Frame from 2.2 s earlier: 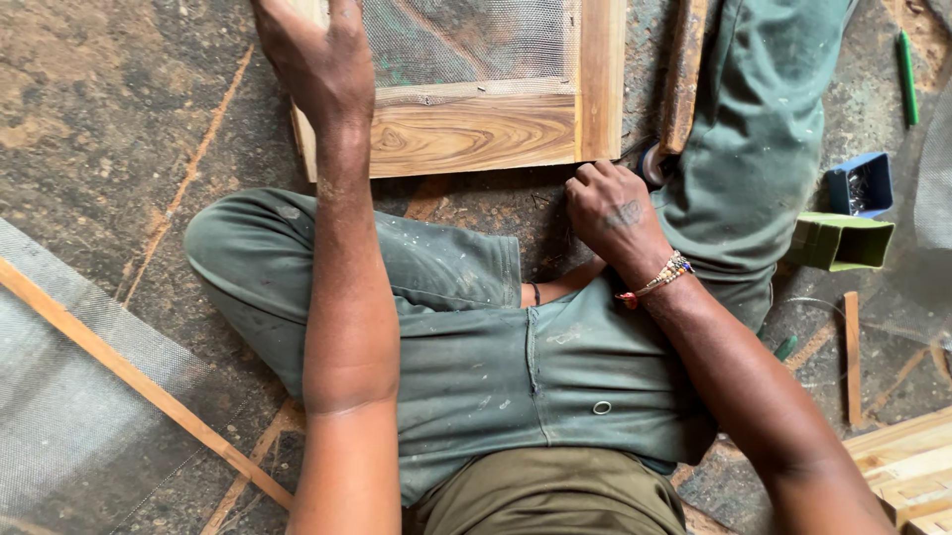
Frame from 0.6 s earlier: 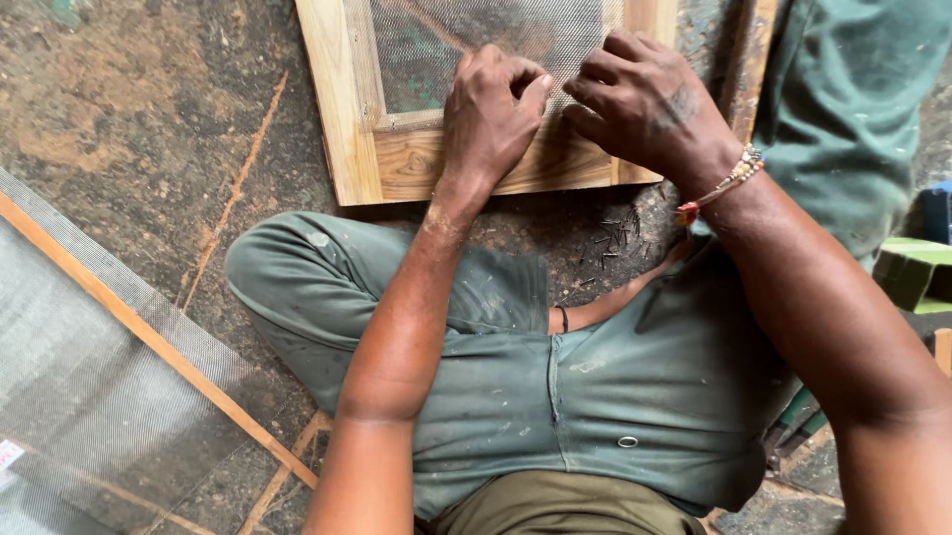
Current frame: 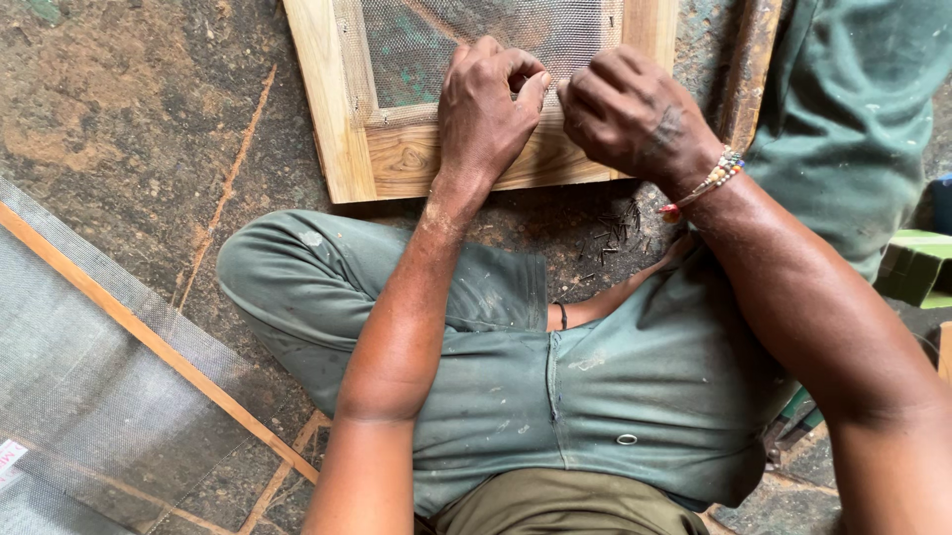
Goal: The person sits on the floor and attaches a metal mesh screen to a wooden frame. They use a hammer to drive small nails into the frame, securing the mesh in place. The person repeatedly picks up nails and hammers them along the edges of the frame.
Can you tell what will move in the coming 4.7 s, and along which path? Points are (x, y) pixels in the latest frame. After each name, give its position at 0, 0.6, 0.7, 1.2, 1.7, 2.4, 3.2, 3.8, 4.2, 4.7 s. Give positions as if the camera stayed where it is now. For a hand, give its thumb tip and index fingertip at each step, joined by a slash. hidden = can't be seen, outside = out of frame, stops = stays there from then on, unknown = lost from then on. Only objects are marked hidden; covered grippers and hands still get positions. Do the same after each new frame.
wooden-handled hammer: (751, 67) (751, 67) (751, 67) (751, 67) (751, 67) (751, 67) (754, 18) (769, 49) (686, 131) (626, 147)
left hand: (542, 78)/(534, 82) (544, 81)/(536, 81) (543, 81)/(534, 83) (544, 84)/(541, 81) (544, 83)/(536, 90) (548, 85)/(540, 92) (549, 96)/(539, 96) (551, 94)/(543, 96) (551, 97)/(539, 99) (546, 97)/(533, 102)
right hand: (572, 107)/(574, 89) (576, 114)/(574, 92) (572, 116)/(571, 97) (567, 126)/(569, 103) (566, 123)/(570, 102) (576, 122)/(576, 102) (764, 27)/(763, 11) outside (669, 189)/(714, 109) (622, 232)/(643, 163)

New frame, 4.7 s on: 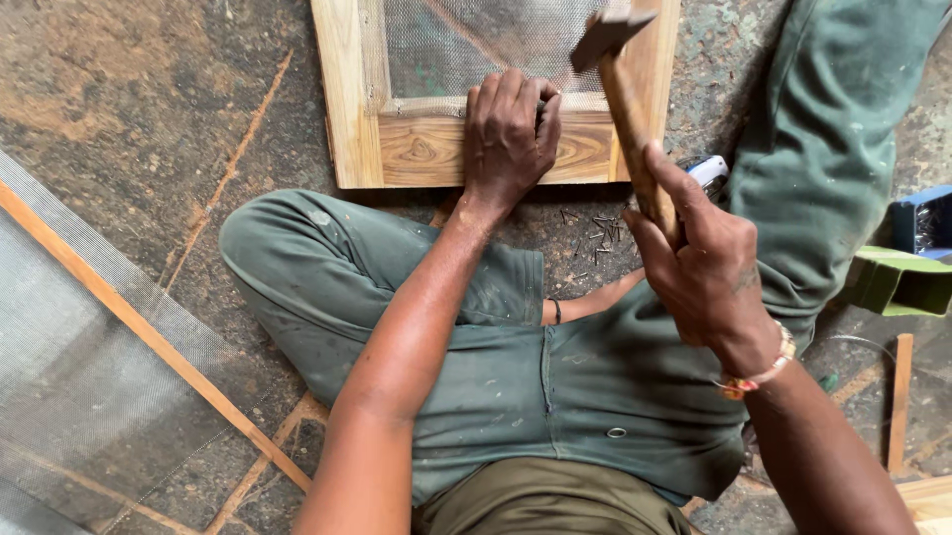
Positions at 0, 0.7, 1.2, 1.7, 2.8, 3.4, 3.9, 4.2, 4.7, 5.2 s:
wooden-handled hammer: (632, 137) (624, 155) (642, 133) (647, 141) (672, 140) (646, 139) (631, 148) (763, 40) outside outside
wooden frame with mesh screen: (494, 48) (494, 48) (494, 48) (494, 48) (494, 48) (494, 48) (494, 48) (494, 48) (494, 48) outside
left hand: (552, 98)/(540, 103) (554, 99)/(543, 95) (517, 108)/(515, 63) (517, 111)/(514, 65) (516, 105)/(515, 55) (518, 109)/(514, 54) (516, 103)/(517, 50) (523, 109)/(524, 53) (426, 41)/(391, 8) (400, 15)/(322, 7)
right hand: (627, 216)/(651, 147) (628, 230)/(641, 162) (631, 212)/(651, 144) (635, 211)/(667, 143) (672, 179)/(667, 103) (638, 221)/(659, 164) (637, 212)/(651, 159) (722, 79)/(776, 19) (718, 64)/(759, 27) (665, 90)/(704, 57)

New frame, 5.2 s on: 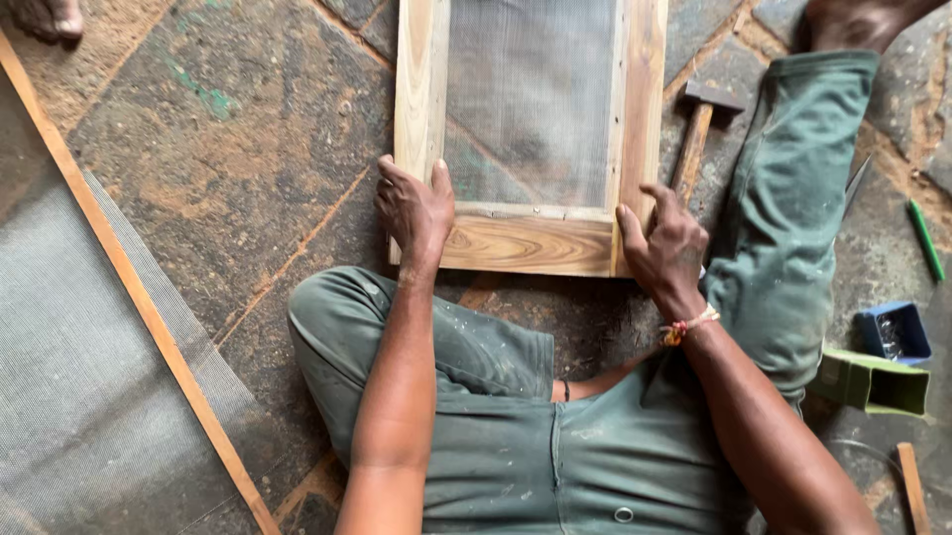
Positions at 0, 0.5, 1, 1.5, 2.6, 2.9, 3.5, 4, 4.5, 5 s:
left hand: (438, 162)/(385, 156) (387, 102)/(340, 95) (386, 99)/(341, 94) (386, 104)/(341, 100) (384, 93)/(339, 88) stops
right hand: (624, 210)/(647, 190) (531, 174)/(561, 112) (486, 114)/(525, 46) (480, 112)/(518, 44) (458, 107)/(484, 42) (464, 99)/(498, 31) (491, 90)/(536, 23) (499, 125)/(545, 60) (484, 191)/(509, 124) (603, 198)/(644, 154)

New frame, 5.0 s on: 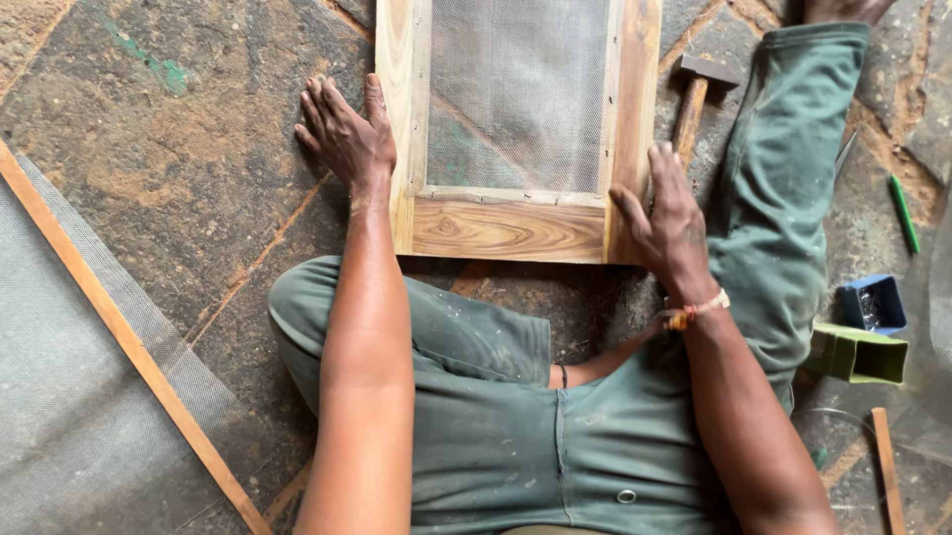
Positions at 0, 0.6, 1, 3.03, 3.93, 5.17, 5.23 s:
wooden-handled hammer: (689, 126) (689, 126) (689, 126) (689, 126) (689, 126) (650, 215) (649, 216)
small nail: hidden hidden hidden hidden (594, 259) (500, 195) (500, 196)
left hand: (370, 82)/(319, 77) (534, 127)/(540, 90) (538, 128)/(536, 89) unknown
right hand: (612, 193)/(656, 145) (621, 159)/(657, 120) (622, 157)/(659, 120) (595, 303)/(604, 296) (606, 259)/(619, 257) (651, 197)/(661, 191) (649, 198)/(661, 191)

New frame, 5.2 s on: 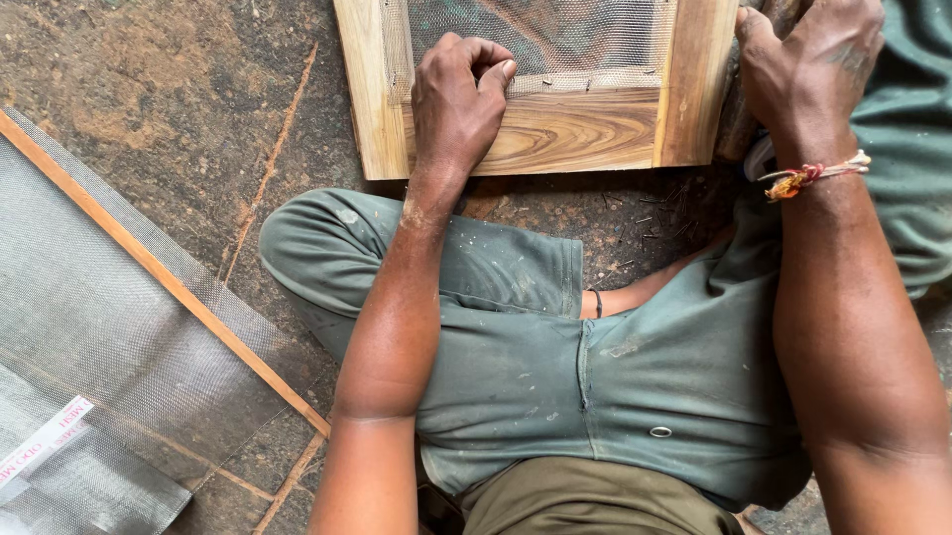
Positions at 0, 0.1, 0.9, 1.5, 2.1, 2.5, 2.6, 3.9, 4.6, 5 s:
wooden-handled hammer: (751, 67) (749, 69) (742, 77) (742, 78) (739, 79) (795, 61) (799, 63) (620, 33) (638, 78) (642, 76)
small nail: (510, 61) (509, 63) (509, 65) (510, 64) (508, 68) (517, 74) (518, 75) (511, 80) (519, 76) hidden
right hand: (763, 31)/(787, 15) (760, 32)/(787, 15) (751, 40)/(782, 19) (754, 39)/(778, 18) (756, 48)/(783, 37) (818, 10)/outside (820, 7)/outside (666, 41)/(642, 19) (672, 115)/(663, 76) (666, 111)/(661, 73)

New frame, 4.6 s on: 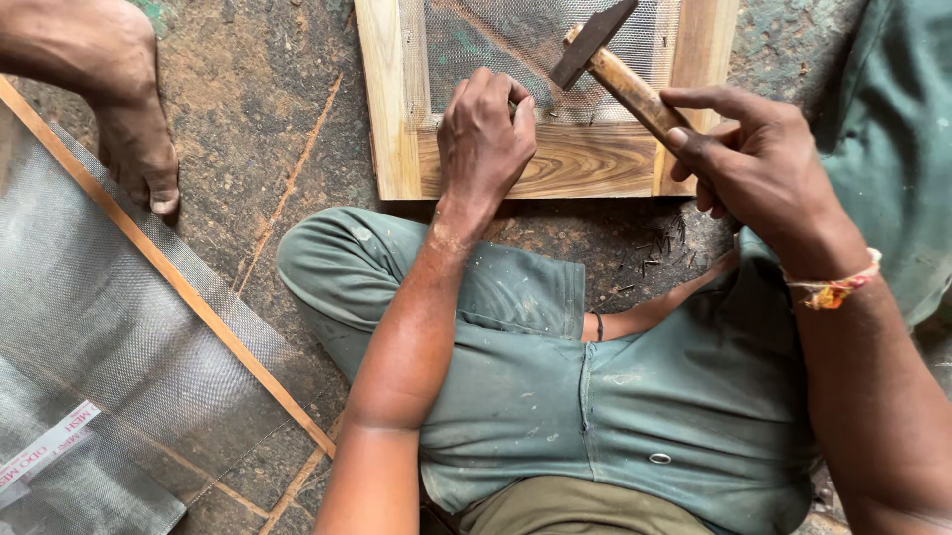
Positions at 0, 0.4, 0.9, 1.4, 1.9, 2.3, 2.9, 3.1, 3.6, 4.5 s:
wooden-handled hammer: (643, 101) (645, 99) (656, 53) (678, 54) (688, 62) (693, 66) (696, 67) (699, 67) (687, 53) (641, 109)
small nail: (530, 98) hidden hidden hidden hidden hidden hidden (558, 64) (563, 66) (550, 70)
left hand: (526, 101)/(517, 106) (525, 103)/(515, 88) (541, 68)/(531, 69) (541, 55)/(526, 62) (557, 66)/(555, 57) (555, 68)/(544, 68) (561, 69)/(556, 54) (558, 69)/(551, 67) (562, 66)/(552, 68) (553, 62)/(543, 71)
right hand: (674, 136)/(666, 100) (669, 133)/(663, 97) (688, 107)/(683, 65) (702, 89)/(695, 51) (709, 102)/(704, 63) (718, 104)/(716, 60) (718, 99)/(716, 55) (719, 100)/(717, 55) (711, 96)/(717, 40) (674, 152)/(659, 103)

